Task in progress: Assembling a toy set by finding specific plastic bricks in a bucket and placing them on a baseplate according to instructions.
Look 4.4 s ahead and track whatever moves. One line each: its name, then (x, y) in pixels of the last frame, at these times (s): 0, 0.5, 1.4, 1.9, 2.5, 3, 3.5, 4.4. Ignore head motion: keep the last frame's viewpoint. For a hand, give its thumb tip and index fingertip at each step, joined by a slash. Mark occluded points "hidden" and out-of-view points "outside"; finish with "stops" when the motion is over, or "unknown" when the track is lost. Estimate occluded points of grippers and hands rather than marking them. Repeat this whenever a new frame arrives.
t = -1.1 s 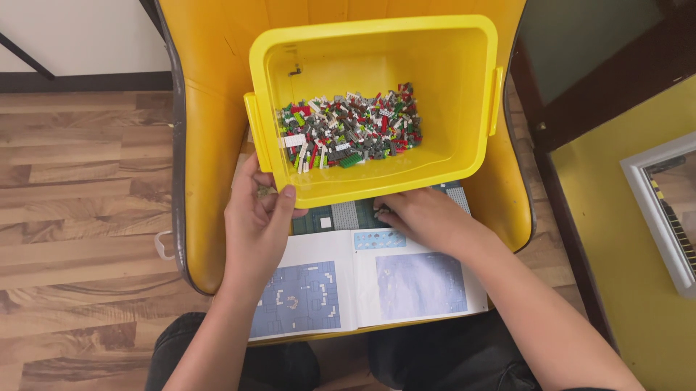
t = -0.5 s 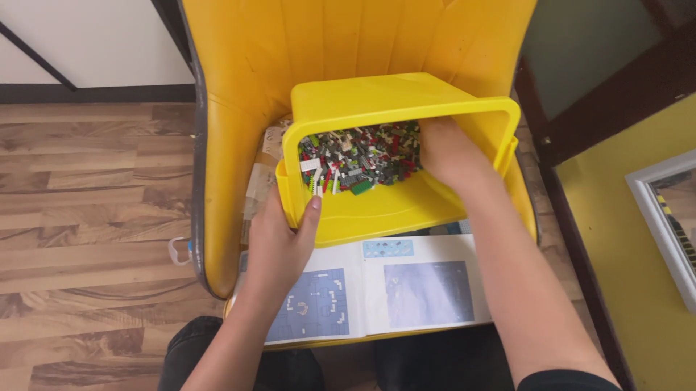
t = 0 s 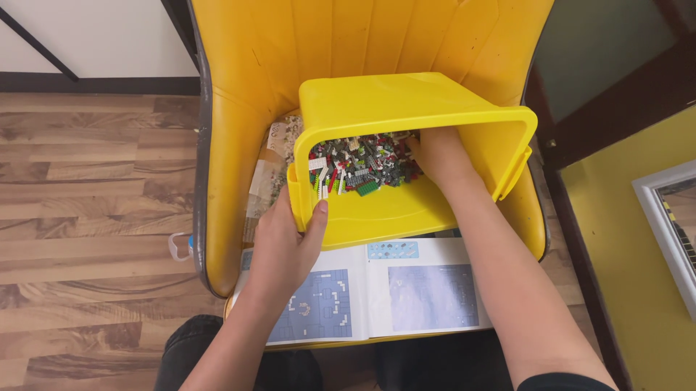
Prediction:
yellow plastic bucket of bricks: (405, 161) (406, 159) (409, 160) (410, 160) (405, 140) (407, 139) (403, 145) (404, 154)
left hand: (326, 205)/(305, 189) (328, 206)/(307, 189) (327, 207)/(307, 190) (325, 206)/(307, 189) (325, 195)/(308, 177) (326, 195)/(311, 172) (324, 199)/(309, 178) (323, 208)/(309, 188)
right hand: (382, 138)/(380, 130) (391, 138)/(391, 123) (388, 149)/(389, 129) (377, 215)/(379, 203) (412, 238)/(419, 243) (426, 222)/(428, 219) (431, 231)/(425, 225) (417, 155)/(406, 148)

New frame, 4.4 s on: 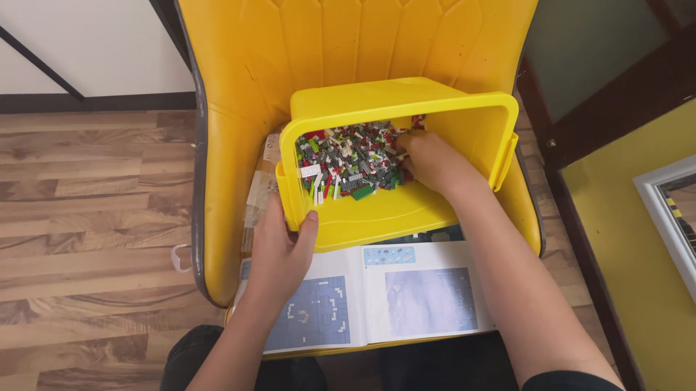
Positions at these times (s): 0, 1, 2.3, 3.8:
right hand: (411, 162)/(400, 155) (416, 173)/(409, 173) (386, 157)/(381, 153) (382, 143)/(377, 135)

